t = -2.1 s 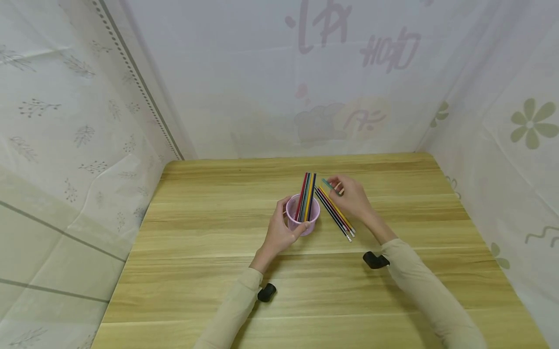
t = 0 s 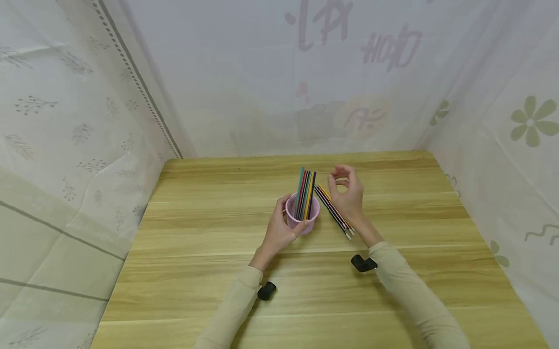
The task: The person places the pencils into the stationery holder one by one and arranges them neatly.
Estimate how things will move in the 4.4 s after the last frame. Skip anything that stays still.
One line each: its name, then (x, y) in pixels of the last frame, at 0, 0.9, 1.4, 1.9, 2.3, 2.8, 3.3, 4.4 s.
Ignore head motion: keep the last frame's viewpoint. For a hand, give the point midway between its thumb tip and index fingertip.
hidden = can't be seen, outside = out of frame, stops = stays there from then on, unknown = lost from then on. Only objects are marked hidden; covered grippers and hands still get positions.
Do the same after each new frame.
yellow pencil: (335, 206) (335, 206) (334, 202) (337, 198) (338, 193) (337, 181) (337, 170) (305, 191)
right hand: (328, 173) (326, 195) (326, 196) (330, 195) (331, 188) (331, 177) (335, 163) (302, 178)

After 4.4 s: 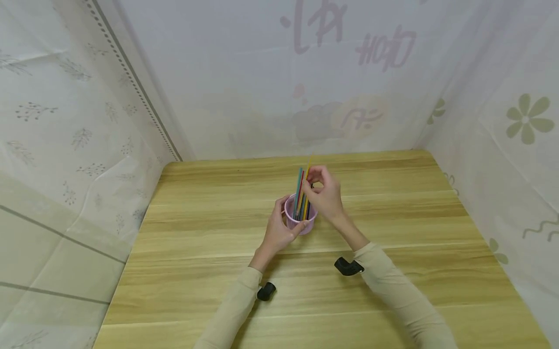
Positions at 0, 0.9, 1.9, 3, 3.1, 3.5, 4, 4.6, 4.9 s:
red striped pencil: (333, 210) (333, 210) (333, 210) (333, 210) (333, 210) (337, 208) (338, 204) (342, 204) (341, 199)
right hand: (300, 179) (307, 179) (323, 172) (323, 194) (323, 195) (324, 196) (328, 195) (326, 191) (326, 183)

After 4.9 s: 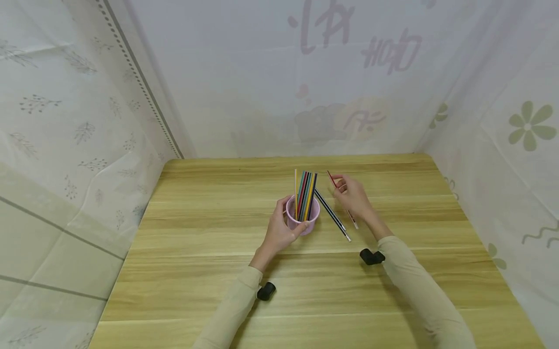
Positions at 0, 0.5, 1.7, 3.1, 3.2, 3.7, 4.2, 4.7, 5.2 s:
red striped pencil: (342, 200) (340, 184) (311, 183) (298, 196) stops
right hand: (328, 184) (330, 168) (311, 168) (316, 171) (319, 170) (323, 175) (321, 188) (320, 194) (323, 196)

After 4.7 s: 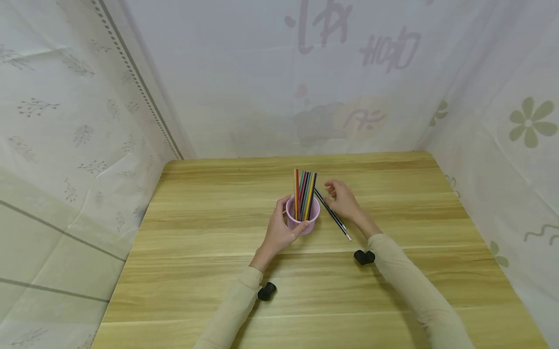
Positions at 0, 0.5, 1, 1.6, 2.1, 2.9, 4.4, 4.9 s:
black striped pencil: (331, 209) (331, 204) (335, 203) (330, 187) (330, 167) (306, 182) (301, 195) (301, 195)
right hand: (320, 193) (323, 195) (324, 194) (323, 176) (329, 159) (305, 174) (322, 183) (320, 194)

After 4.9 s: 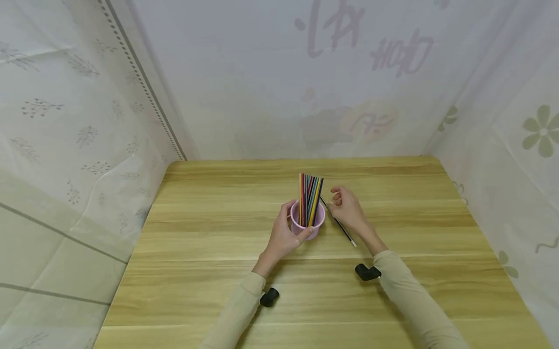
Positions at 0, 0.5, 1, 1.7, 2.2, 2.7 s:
dark blue striped pencil: (338, 221) (338, 221) (339, 224) (340, 223) (341, 196) (337, 172)
right hand: (325, 199) (323, 210) (323, 211) (327, 210) (335, 180) (335, 161)

